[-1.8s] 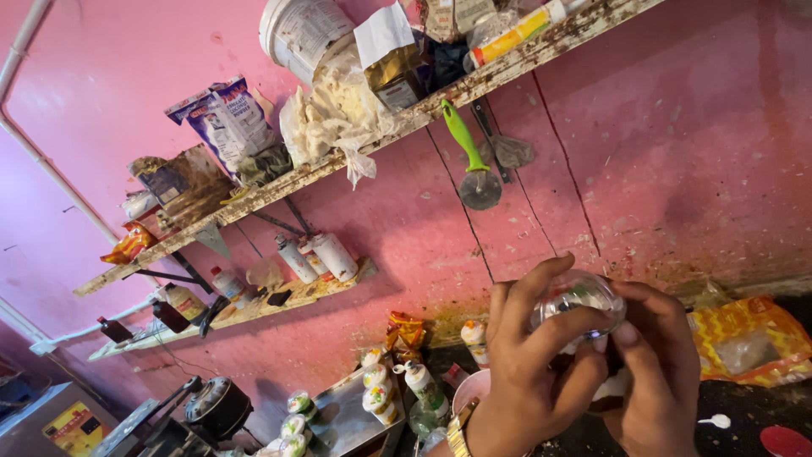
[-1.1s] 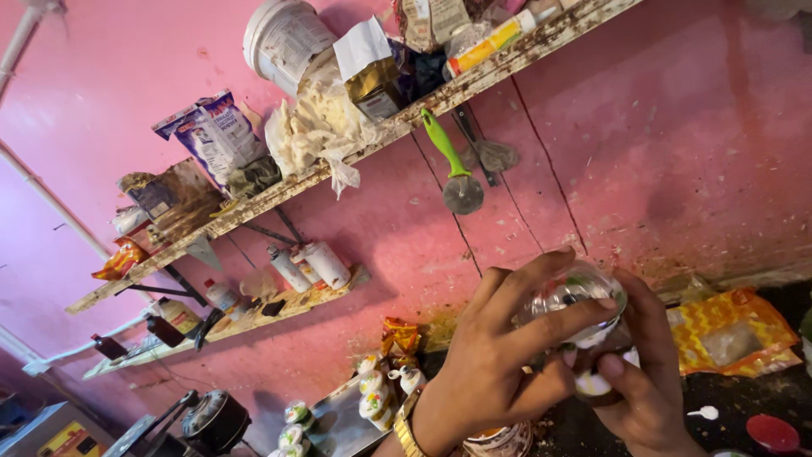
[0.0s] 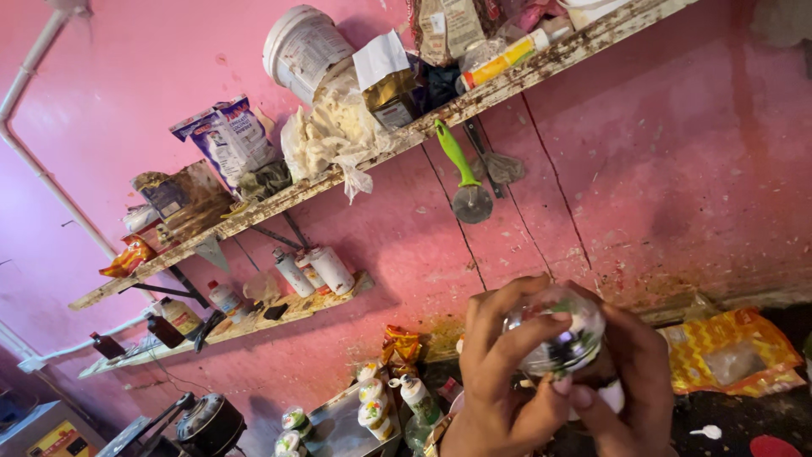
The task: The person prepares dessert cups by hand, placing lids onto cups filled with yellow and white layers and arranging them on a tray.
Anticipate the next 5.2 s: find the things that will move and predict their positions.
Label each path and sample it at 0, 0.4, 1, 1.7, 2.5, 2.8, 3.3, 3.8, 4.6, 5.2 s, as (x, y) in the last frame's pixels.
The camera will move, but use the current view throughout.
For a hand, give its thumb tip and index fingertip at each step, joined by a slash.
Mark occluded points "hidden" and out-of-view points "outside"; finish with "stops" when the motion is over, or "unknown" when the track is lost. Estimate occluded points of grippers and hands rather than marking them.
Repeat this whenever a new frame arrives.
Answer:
layered dessert cup with clear dome lid: (567, 345) (558, 347) (548, 348) (562, 358) (500, 410) (452, 442) (455, 432) (442, 437) (429, 435) (450, 423)
left hand: (568, 372)/(555, 318) (549, 374)/(540, 319) (557, 368)/(552, 344) (558, 390)/(572, 361) (513, 411)/(520, 359) (519, 418)/(523, 394) (516, 430)/(507, 410) (518, 430)/(506, 409) (513, 420)/(508, 399) (477, 431)/(447, 367)
right hand: (573, 383)/(610, 312) (555, 385)/(596, 338) (550, 379)/(577, 349) (565, 385)/(608, 335) (593, 389)/(611, 317) (560, 400)/(589, 349) (589, 404)/(621, 342) (561, 410)/(598, 353) (524, 404)/(559, 366) (564, 370)/(546, 328)

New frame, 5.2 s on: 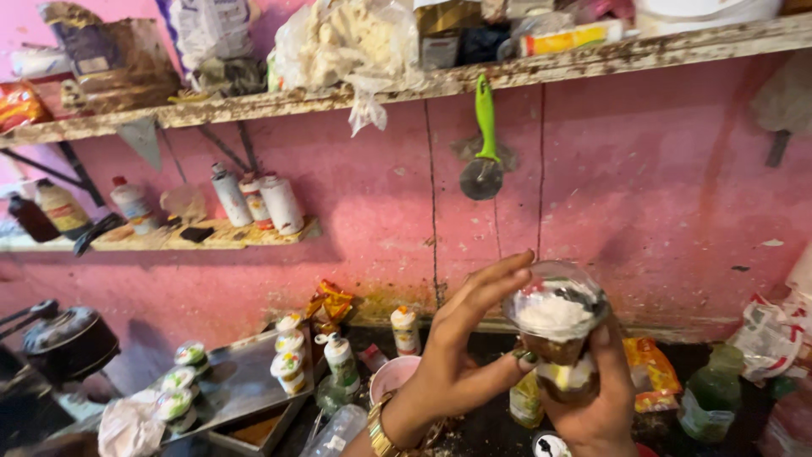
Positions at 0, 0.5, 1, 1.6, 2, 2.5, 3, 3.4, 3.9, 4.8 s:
layered dessert cup with clear dome lid: (558, 328) (487, 328) (477, 342) (467, 391) (445, 397) (322, 424) (234, 376) (239, 381) (223, 387) (223, 387)
left hand: (530, 358)/(527, 281) (476, 351)/(463, 282) (468, 373)/(446, 300) (458, 354)/(483, 348) (420, 350)/(445, 337) (274, 417)/(320, 386) outside outside outside outside
right hand: (600, 330)/(579, 291) (493, 373)/(497, 317) (470, 398)/(486, 333) (499, 413)/(454, 373) (478, 392)/(431, 386) (320, 455)/(340, 379) (227, 396)/(244, 366) (231, 397)/(251, 371) outside outside

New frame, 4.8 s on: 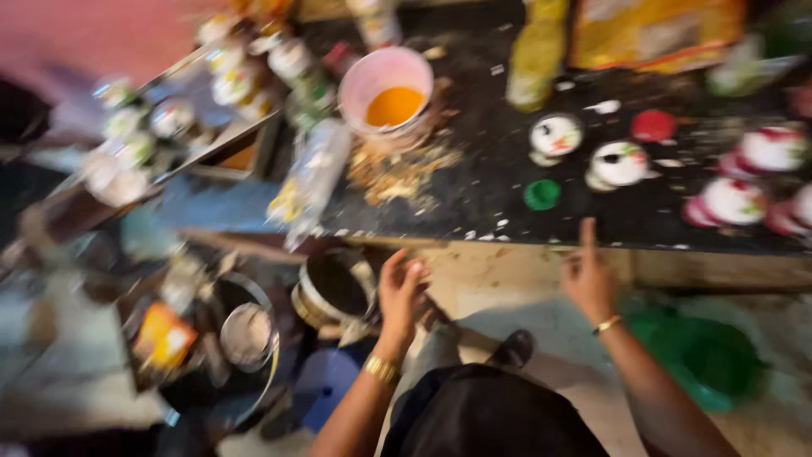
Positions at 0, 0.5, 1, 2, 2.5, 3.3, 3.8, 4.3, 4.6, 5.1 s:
layered dessert cup with cream topping: (554, 137) (554, 137) (554, 137) (554, 137) (554, 137) (554, 137) (554, 137) (554, 137) (545, 141) (532, 152)
clear plastic dome lid: hidden hidden hidden hidden hidden (279, 235) (340, 247) (565, 254) (679, 211) (603, 143)
plastic sleeve of clear lids: (316, 175) (316, 175) (316, 175) (299, 156) (304, 152) (279, 166) (304, 171) stops
left hand: (416, 268)/(409, 253) (384, 231)/(395, 248) (344, 269)/(344, 269) (292, 193)/(292, 191) (293, 205)/(293, 206) (273, 236)/(277, 237) (334, 258)/(336, 258) (525, 239)/(521, 232) (559, 156)/(523, 110) (563, 147)/(520, 107)
right hand: (564, 268)/(584, 224) (583, 264)/(585, 254) (521, 268)/(541, 234) (411, 208)/(385, 222) (432, 249)/(451, 211) (290, 193)/(282, 175) (342, 264)/(344, 217) (549, 277)/(575, 234) (668, 237)/(688, 188) (592, 175)/(613, 112)

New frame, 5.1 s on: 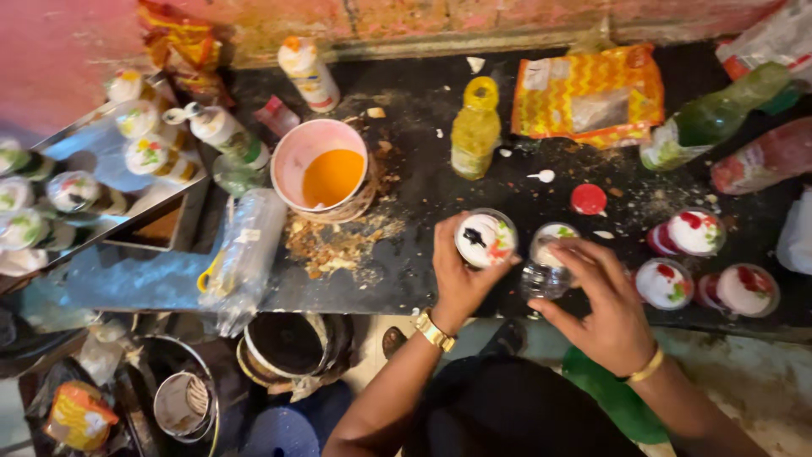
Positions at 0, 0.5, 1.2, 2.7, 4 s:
layered dessert cup with cream topping: (485, 240) (310, 329) (109, 413) outside outside
clear plastic dome lid: (547, 273) (437, 273) (409, 297) (442, 372) (443, 373)
left hand: (511, 257)/(467, 215) (455, 299)/(401, 237) (413, 334)/(360, 270) (421, 419)/(420, 342) (422, 414)/(409, 347)
right hand: (537, 303)/(555, 245) (445, 309)/(443, 256) (414, 334)/(415, 271) (474, 427)/(427, 364) (466, 428)/(424, 351)

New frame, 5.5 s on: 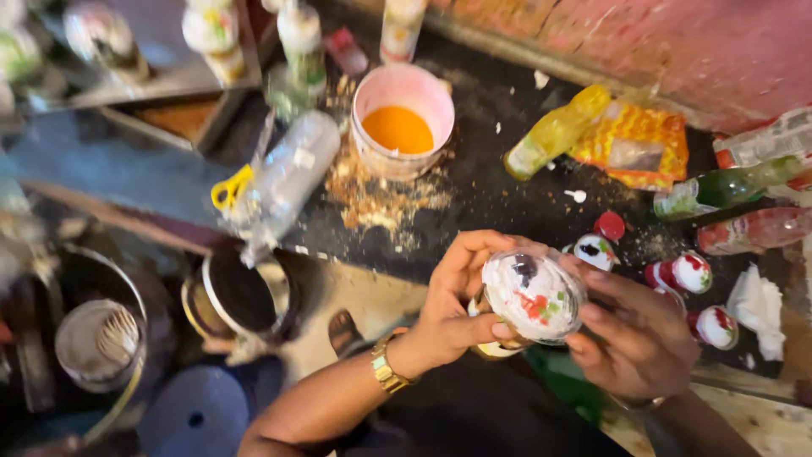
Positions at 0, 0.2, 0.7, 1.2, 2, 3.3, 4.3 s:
layered dessert cup with cream topping: (523, 302) (569, 267) outside outside outside outside (512, 170)
clear plastic dome lid: (538, 294) (583, 247) outside outside outside outside (526, 163)
left hand: (508, 329)/(507, 248) (546, 289)/(546, 198) (749, 281)/(695, 135) outside outside outside (512, 215)/(471, 132)
right hand: (568, 333)/(583, 303) (605, 288)/(630, 279) (765, 313)/outside (726, 253)/(810, 176) (772, 257)/outside outside/(794, 133) (478, 216)/(549, 131)

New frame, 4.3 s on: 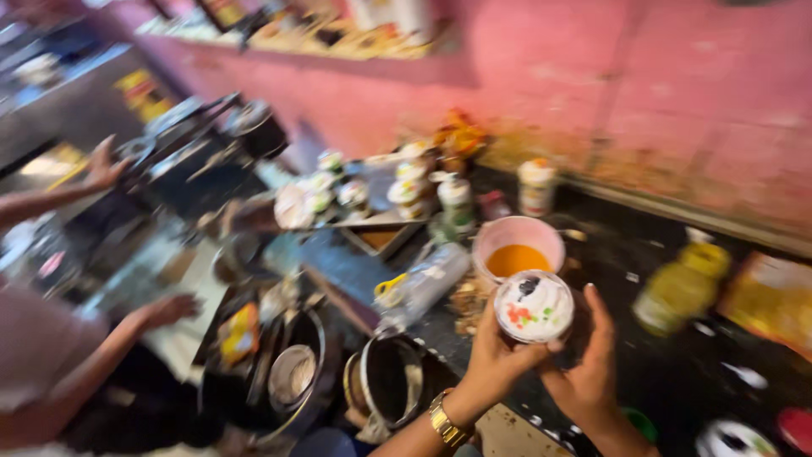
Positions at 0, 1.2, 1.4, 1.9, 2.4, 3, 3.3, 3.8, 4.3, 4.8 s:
layered dessert cup with cream topping: (533, 308) (378, 163) (379, 172) (379, 179) stops
clear plastic dome lid: (534, 303) (377, 159) (378, 167) stops
clear plastic dome lid: hidden hidden hidden hidden hidden hidden hidden hidden (533, 380) outside
clear plastic dome lid: hidden hidden hidden hidden hidden hidden hidden (393, 299) (423, 301) (486, 349)
plastic sleeve of clear lids: (422, 287) (422, 287) (422, 287) (422, 287) (427, 282) (436, 283) (435, 285) (437, 293) (433, 308) (433, 308)
left hand: (548, 347)/(524, 283) (379, 154)/(352, 157) (380, 165)/(361, 168) (377, 235)/(365, 227) (414, 303)/(405, 301) (418, 301)/(414, 302) (407, 307)/(404, 303) (399, 309)/(392, 292) (427, 298)/(431, 293) (475, 344)/(478, 339)
right hand: (532, 348)/(589, 288) (532, 323)/(547, 308) (555, 318)/(569, 306) (525, 367)/(527, 352) (410, 293)/(408, 277) (406, 290)/(407, 273) (408, 292)/(414, 273) (440, 297)/(444, 284) (544, 379)/(545, 360) outside

